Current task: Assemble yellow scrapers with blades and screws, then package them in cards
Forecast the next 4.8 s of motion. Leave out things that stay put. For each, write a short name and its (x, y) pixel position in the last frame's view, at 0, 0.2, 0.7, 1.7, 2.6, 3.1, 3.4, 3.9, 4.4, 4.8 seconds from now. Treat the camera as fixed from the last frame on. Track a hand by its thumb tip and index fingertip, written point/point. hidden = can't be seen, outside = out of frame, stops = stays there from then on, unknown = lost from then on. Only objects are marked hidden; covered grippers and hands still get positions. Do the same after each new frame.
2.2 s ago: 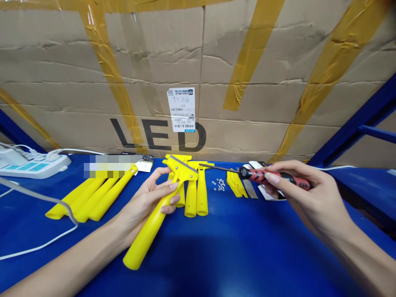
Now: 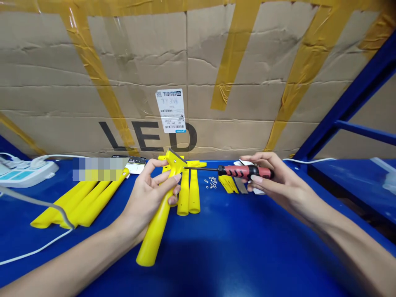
yellow scraper with blade: (161, 210) (165, 216) (162, 214) (164, 214) (163, 216) (162, 213) (164, 216) stops
red and black screwdriver: (235, 171) (237, 175) (237, 173) (234, 174) (233, 176) (234, 175) (233, 179) (235, 180) (246, 170) (242, 174)
left hand: (190, 177)/(169, 167) (194, 181)/(173, 173) (193, 180)/(171, 170) (194, 183)/(171, 172) (192, 180)/(172, 170) (190, 179)/(171, 171) (190, 183)/(173, 176) stops
right hand: (252, 171)/(248, 163) (262, 157)/(253, 166) (251, 170)/(249, 165) (247, 174)/(243, 165) (256, 160)/(250, 170) (244, 180)/(241, 171) (243, 166)/(242, 178) (237, 176)/(238, 176) (253, 167)/(255, 165) (248, 177)/(250, 171)

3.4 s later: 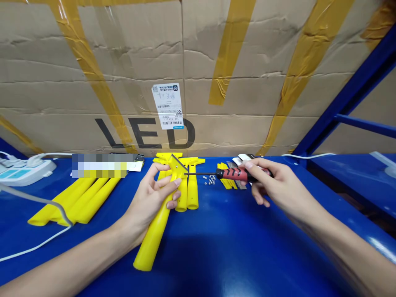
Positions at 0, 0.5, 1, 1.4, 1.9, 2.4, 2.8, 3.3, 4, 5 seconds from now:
red and black screwdriver: (231, 174) (233, 175) (244, 165) (239, 169) (236, 170) (234, 169) (235, 169) (236, 167) (238, 166) (230, 167)
right hand: (241, 160)/(240, 173) (235, 171)/(236, 171) (251, 162)/(253, 160) (246, 171)/(248, 165) (244, 173)/(246, 165) (245, 165)/(245, 165) (244, 161)/(241, 164) (248, 161)/(247, 162) (247, 172)/(250, 165) (250, 164)/(248, 158)

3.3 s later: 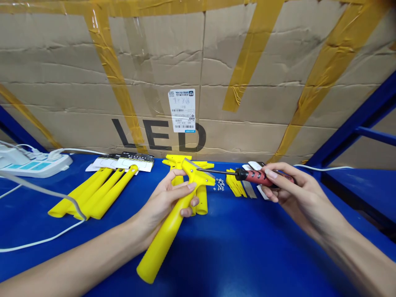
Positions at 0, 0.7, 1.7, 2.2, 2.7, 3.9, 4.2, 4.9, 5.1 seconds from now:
red and black screwdriver: (251, 176) (254, 175) (243, 176) stops
right hand: (265, 171)/(262, 172) (263, 182)/(267, 175) (266, 174)/(263, 167) (277, 162)/(270, 173) (269, 176)/(263, 166) (270, 169)/(263, 177) (270, 170)/(264, 174) (266, 181)/(261, 173) (268, 169)/(260, 176)

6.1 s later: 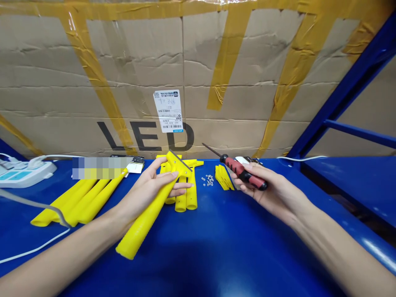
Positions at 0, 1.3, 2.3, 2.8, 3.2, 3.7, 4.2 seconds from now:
yellow scraper with blade: (155, 206) (169, 218) (206, 202) (193, 159) (198, 162) (209, 159) (217, 159)
red and black screwdriver: (238, 169) (232, 202) stops
black and white packaging card: hidden (246, 163) (262, 161) (246, 166) (236, 168) (234, 180) (238, 177)
left hand: (182, 172)/(173, 157) (205, 180)/(203, 179) (231, 168)/(231, 164) (197, 151)/(187, 137) (202, 154)/(192, 142) (208, 155)/(200, 128) (196, 146)/(186, 134)
right hand: (241, 163)/(237, 164) (236, 173)/(234, 178) (267, 166)/(262, 165) (251, 162)/(257, 177) (227, 183)/(249, 172) (226, 175)/(221, 167) (236, 164)/(227, 165)

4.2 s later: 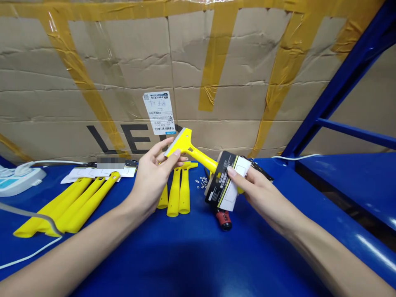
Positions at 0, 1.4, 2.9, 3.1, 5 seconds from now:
yellow scraper with blade: (207, 163) (166, 193) (51, 193) (67, 194) (87, 198)
black and white packaging card: (227, 181) (191, 166) (105, 163) (117, 162) (125, 170)
left hand: (185, 149)/(176, 136) (177, 155)/(175, 159) (83, 179)/(87, 175) (95, 181)/(97, 177) unknown
right hand: (225, 168)/(218, 168) (187, 170)/(191, 160) (108, 156)/(104, 153) (121, 156)/(116, 153) (211, 179)/(205, 183)

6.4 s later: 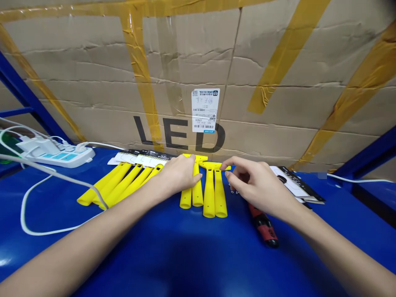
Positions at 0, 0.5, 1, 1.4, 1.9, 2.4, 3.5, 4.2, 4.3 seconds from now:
yellow scraper handle: (187, 190) (185, 186) (201, 171) (235, 172) (225, 175) (225, 175) (218, 175) (213, 177) (213, 177)
metal scraper blade: hidden hidden (272, 191) (272, 191) (272, 191) (270, 188) (269, 182) (251, 176) (251, 177)
left hand: (200, 174)/(192, 167) (200, 175)/(192, 165) (209, 174)/(211, 161) (258, 179)/(255, 168) (244, 181)/(237, 172) (243, 180)/(236, 173) (231, 181)/(228, 173) (224, 184)/(223, 176) (223, 185)/(223, 178)
right hand: (230, 174)/(221, 174) (234, 171)/(226, 171) (272, 160)/(261, 158) (314, 178)/(302, 178) (283, 198)/(277, 194) (274, 194)/(275, 194) (283, 190)/(266, 173) (250, 181)/(256, 165) (248, 182)/(254, 169)

